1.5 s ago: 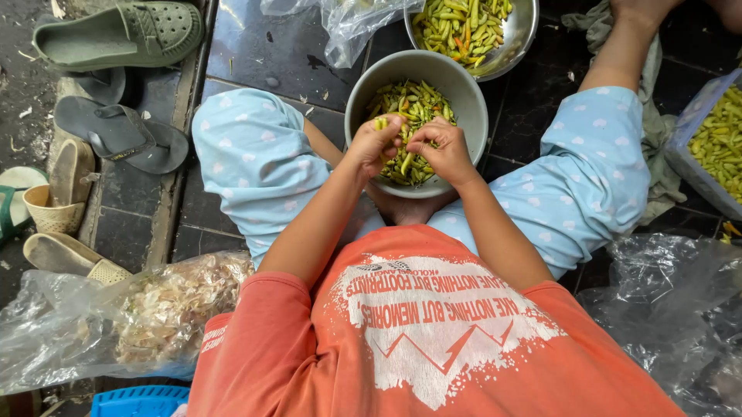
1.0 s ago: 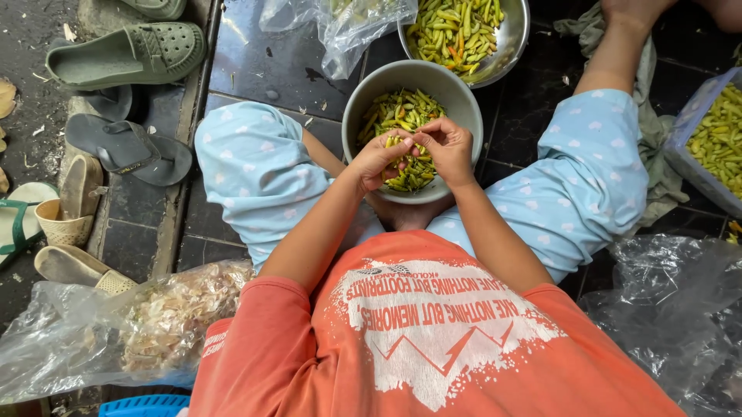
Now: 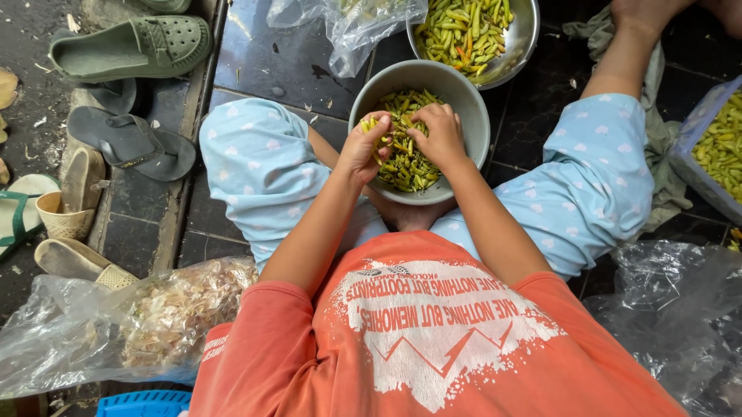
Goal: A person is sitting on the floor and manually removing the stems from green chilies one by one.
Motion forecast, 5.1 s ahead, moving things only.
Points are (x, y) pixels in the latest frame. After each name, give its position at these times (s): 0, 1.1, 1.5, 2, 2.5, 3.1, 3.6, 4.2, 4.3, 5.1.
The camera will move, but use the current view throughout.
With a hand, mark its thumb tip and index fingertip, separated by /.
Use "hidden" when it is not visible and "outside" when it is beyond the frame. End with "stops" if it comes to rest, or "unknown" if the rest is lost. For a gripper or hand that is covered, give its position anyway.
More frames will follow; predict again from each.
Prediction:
handful of green chilies: (371, 126) (364, 127) (389, 139) (402, 153) hidden hidden hidden hidden hidden hidden
left hand: (387, 117)/(387, 114) (374, 104)/(375, 100) (410, 134)/(411, 131) (423, 157)/(422, 150) (472, 9)/outside (434, 126)/(438, 118) (439, 145)/(439, 137) (418, 129)/(418, 127) (411, 135)/(415, 127) (485, 24)/(490, 24)
right hand: (408, 129)/(412, 122) (392, 146)/(396, 138) (410, 138)/(417, 132) (425, 141)/(424, 147) (472, 125)/(467, 113) (479, 118)/(479, 110) (438, 134)/(439, 138) (434, 136)/(437, 132) (437, 135)/(436, 131) (428, 160)/(430, 142)

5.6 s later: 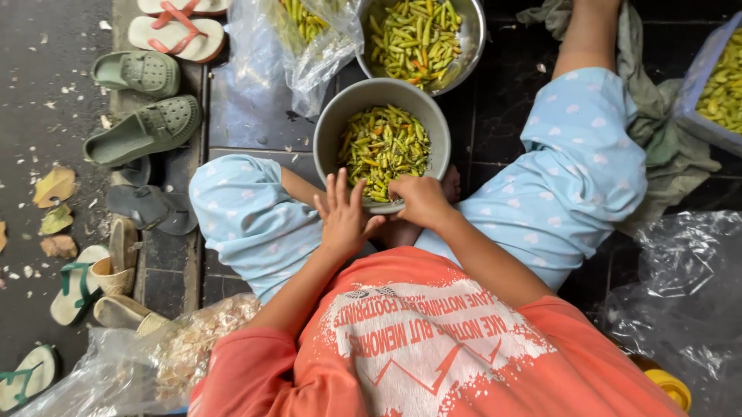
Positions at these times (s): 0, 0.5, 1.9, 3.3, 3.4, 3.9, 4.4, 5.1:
gray plastic bowl of chilies: (381, 145) (405, 86) (400, 63) (373, 159) (373, 159) (365, 158) stops
left hand: (385, 218)/(364, 181) (395, 150)/(390, 123) (404, 126)/(401, 125) (384, 230)/(363, 225) (384, 233)/(362, 227) (372, 215)/(350, 215) (352, 196)/(343, 193) (354, 175)/(339, 166)
right hand: (398, 219)/(391, 197) (418, 153)/(431, 130) (504, 122)/(548, 113) (359, 161)/(376, 120) (354, 169)/(371, 124) (366, 189)/(348, 165) (367, 167)/(362, 162) (372, 157)/(376, 153)

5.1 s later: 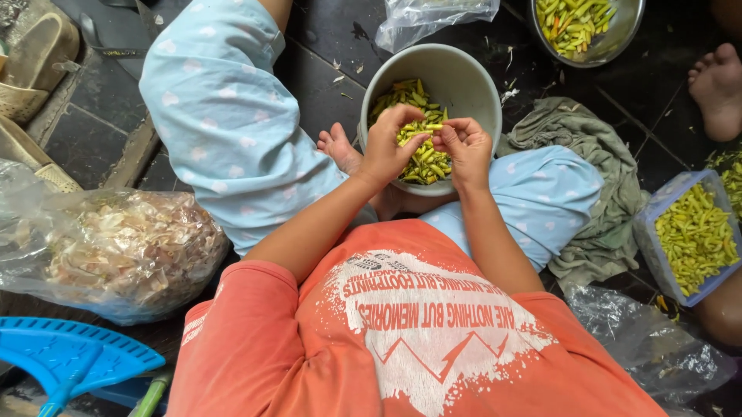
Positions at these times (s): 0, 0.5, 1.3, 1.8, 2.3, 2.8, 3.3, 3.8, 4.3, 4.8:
handful of green chilies: hidden hidden hidden (426, 128) (430, 137) (423, 139) (409, 139) (406, 127) (400, 122) (401, 118)
left hand: (429, 133)/(423, 116) (430, 159)/(431, 162) (390, 117)/(394, 107) (434, 135)/(431, 123) (431, 134)/(430, 129) (434, 141)/(436, 139) (414, 117)/(420, 113) (427, 129)/(424, 118) (404, 106)/(416, 103) (412, 110)/(409, 102)
right hand: (444, 124)/(445, 122) (426, 148)/(436, 135) (413, 141)/(413, 135) (433, 116)/(436, 120) (441, 119)/(435, 135) (452, 115)/(441, 130) (419, 147)/(420, 139) (423, 132)/(423, 127) (436, 124)/(419, 111) (426, 118)/(424, 113)

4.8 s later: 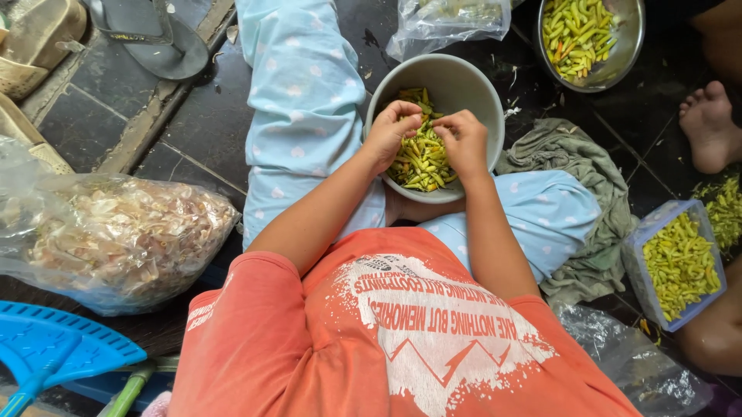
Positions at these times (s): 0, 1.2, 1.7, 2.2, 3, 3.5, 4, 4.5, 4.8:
handful of green chilies: (408, 124) (406, 121) (408, 120) (412, 121) (403, 117) (404, 117) (406, 115) (413, 113) (407, 100)
left hand: (421, 116)/(418, 109) (422, 111)/(419, 107) (421, 108)/(430, 104) (435, 120)/(429, 110) (425, 108)/(419, 107) (409, 98)/(411, 100) (428, 111)/(422, 98) (430, 102)/(433, 106) (413, 87)/(412, 90)
right hand: (434, 126)/(433, 121) (438, 125)/(438, 121) (442, 128)/(437, 120) (427, 124)/(432, 124) (437, 112)/(446, 129) (435, 116)/(438, 109) (443, 112)/(438, 110) (444, 115)/(444, 124) (436, 146)/(442, 149)

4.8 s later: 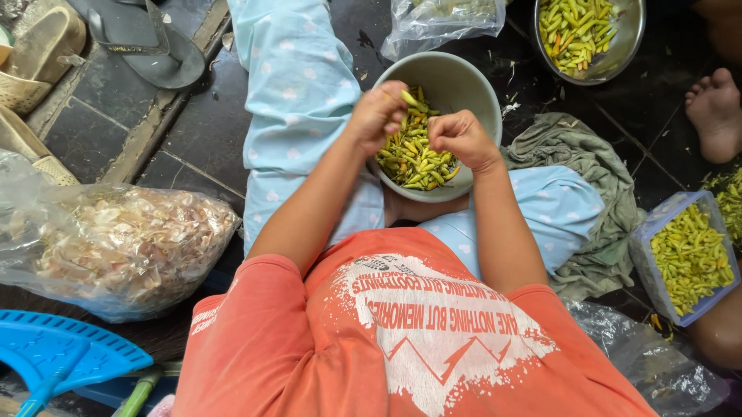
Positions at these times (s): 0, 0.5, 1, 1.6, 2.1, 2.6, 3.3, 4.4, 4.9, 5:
handful of green chilies: (401, 102) (382, 113) (399, 114) (401, 121) (410, 127) (403, 130) (412, 134) (413, 122) (408, 129) (404, 124)
left hand: (406, 89)/(405, 92) (385, 89)/(387, 86) (405, 96)/(409, 103) (419, 110)/(420, 109) (435, 131)/(438, 127) (410, 94)/(417, 110) (423, 109)/(426, 115) (421, 113)/(425, 110) (413, 113)/(411, 115) (407, 105)/(405, 110)
right hand: (430, 147)/(437, 150) (406, 119)/(412, 112) (409, 140)/(412, 151) (436, 121)/(438, 116) (446, 125)/(443, 126) (441, 152)/(441, 146) (428, 124)/(430, 134) (428, 131)/(435, 127) (432, 144)/(423, 147) (423, 155)/(421, 156)

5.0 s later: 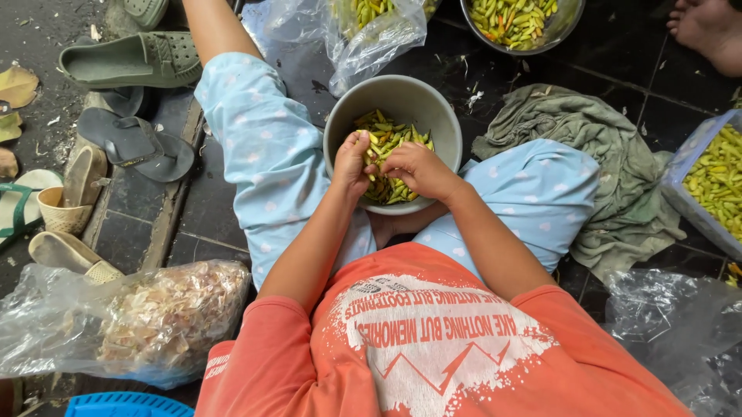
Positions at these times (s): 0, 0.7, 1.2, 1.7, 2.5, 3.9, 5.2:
steel bowl of chilies: (523, 12) (512, 12) (481, 47) (487, 57) stops
handful of green chilies: (370, 148) (384, 154) hidden hidden hidden hidden hidden
small green chili: hidden hidden hidden hidden (397, 142) (380, 137) (375, 143)
left hand: (366, 131)/(366, 136) (384, 129)/(386, 130) (469, 0)/outside (386, 156)/(387, 153) (398, 148)/(394, 142) (369, 134)/(371, 133) (373, 135)/(377, 138)
right hand: (385, 173)/(383, 174) (469, 71)/(478, 55) (515, 71)/(515, 64) (436, 104)/(431, 99) (403, 138)/(403, 139) (383, 133)/(388, 133) (383, 132)/(388, 145)

